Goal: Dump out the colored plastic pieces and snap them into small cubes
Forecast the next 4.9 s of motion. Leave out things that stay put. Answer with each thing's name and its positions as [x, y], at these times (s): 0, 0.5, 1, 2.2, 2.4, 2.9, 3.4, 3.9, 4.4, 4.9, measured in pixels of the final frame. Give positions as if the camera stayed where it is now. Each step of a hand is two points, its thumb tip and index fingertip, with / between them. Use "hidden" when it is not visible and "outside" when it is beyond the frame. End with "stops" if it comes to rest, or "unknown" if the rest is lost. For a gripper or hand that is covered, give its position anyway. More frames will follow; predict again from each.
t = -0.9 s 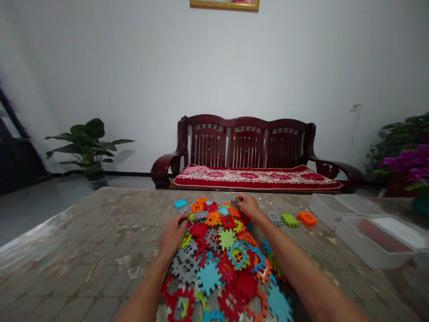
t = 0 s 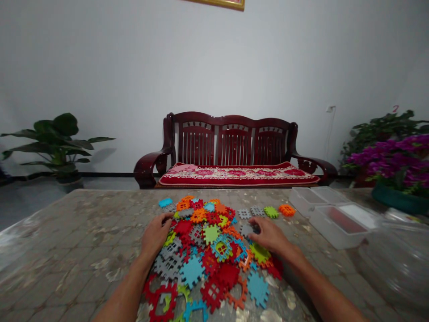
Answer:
gray plastic piece: [247, 229] [258, 210] stops
gray plastic piece: [196, 234] [196, 234] [196, 234] [196, 234] [196, 234] [196, 234] [196, 234] [197, 230] [225, 215] [271, 224]
right hand: [252, 234]/[249, 224] [258, 216]/[260, 210] [258, 212]/[262, 206] [260, 218]/[251, 203] [260, 218]/[250, 205] [260, 218]/[250, 204] [219, 237]/[210, 233] [201, 236]/[197, 231] [229, 212]/[224, 204] [280, 223]/[274, 218]

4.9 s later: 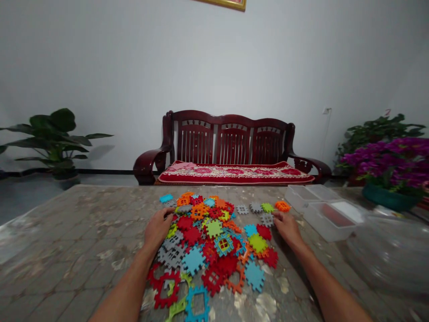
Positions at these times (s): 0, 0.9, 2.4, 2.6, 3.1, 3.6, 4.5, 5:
gray plastic piece: [267, 219] [270, 222] [244, 205] [245, 208] [243, 207] [253, 200] [256, 204] [256, 205]
right hand: [276, 218]/[270, 214] [274, 228]/[271, 216] [244, 209]/[247, 202] [246, 211]/[247, 204] [245, 218]/[236, 204] [253, 204]/[248, 193] [259, 211]/[251, 198] [260, 210]/[254, 198]

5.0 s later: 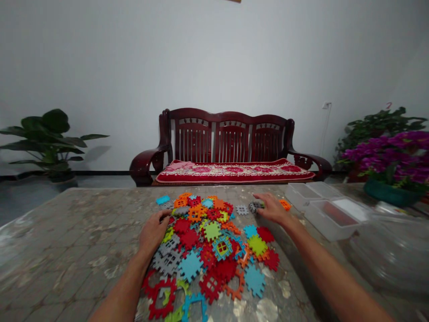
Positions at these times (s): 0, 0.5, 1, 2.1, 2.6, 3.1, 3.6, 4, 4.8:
pile of colored plastic pieces: [206, 250] [206, 250] [206, 250] [204, 243] [197, 234] [201, 236] [197, 236] stops
solid lime green piece: [257, 245] [257, 245] [257, 245] [251, 243] [244, 234] [236, 225] stops
left hand: [167, 216]/[171, 213] [162, 212]/[167, 208] [163, 227]/[167, 220] outside/[214, 278] [217, 278]/[216, 249] [177, 225]/[178, 216] [154, 224]/[158, 220] stops
right hand: [260, 210]/[253, 197] [268, 221]/[263, 218] [267, 220]/[261, 220] [246, 247]/[246, 231] [230, 232]/[228, 218] [232, 248]/[233, 227] [232, 240]/[228, 226] [216, 244]/[207, 230] [231, 218]/[223, 210]

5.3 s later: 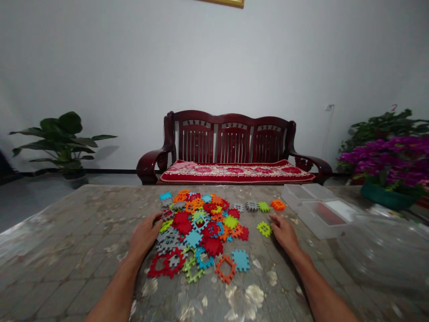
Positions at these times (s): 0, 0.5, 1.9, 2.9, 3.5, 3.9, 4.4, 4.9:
lime green cutout piece: [264, 229] [264, 225] [270, 218] [264, 207] [265, 214] [255, 216] [252, 209] [249, 211]
right hand: [272, 223]/[267, 215] [267, 232]/[264, 218] [270, 221]/[272, 216] [264, 211]/[266, 210] [267, 218]/[267, 216] [257, 221]/[258, 219] [252, 213]/[254, 211] [251, 216]/[252, 215]

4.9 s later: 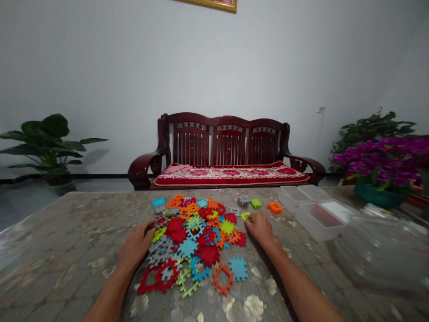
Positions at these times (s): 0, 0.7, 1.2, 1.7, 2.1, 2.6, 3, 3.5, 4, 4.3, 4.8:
lime green cutout piece: [246, 216] [235, 213] [253, 221] [279, 217] [272, 208] [262, 213] [258, 206] [258, 210] stops
solid lime green piece: [227, 227] [227, 227] [227, 227] [227, 227] [227, 227] [227, 227] [227, 227] [227, 227] [227, 227] [227, 228] [247, 219]
right hand: [248, 220]/[249, 220] [237, 217]/[238, 216] [256, 226]/[256, 224] [282, 221]/[282, 221] [275, 212]/[274, 212] [264, 218]/[264, 217] [259, 212]/[260, 211] [259, 213]/[259, 212] [237, 226]/[233, 217] [230, 237]/[223, 226] [253, 213]/[252, 214]

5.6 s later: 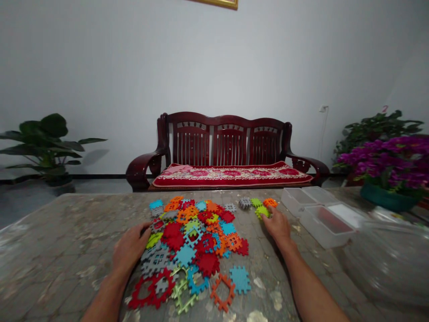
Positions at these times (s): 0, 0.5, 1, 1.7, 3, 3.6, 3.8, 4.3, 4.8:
lime green plastic piece: [212, 218] [212, 218] [212, 218] [220, 212] [247, 220] [259, 210] [262, 210] stops
right hand: [263, 214]/[266, 206] [261, 216]/[265, 209] [234, 220]/[230, 217] [226, 211]/[222, 213] [247, 223]/[248, 215] [258, 215]/[261, 205] [265, 214]/[268, 206] [262, 215]/[264, 207] [222, 252]/[220, 242]

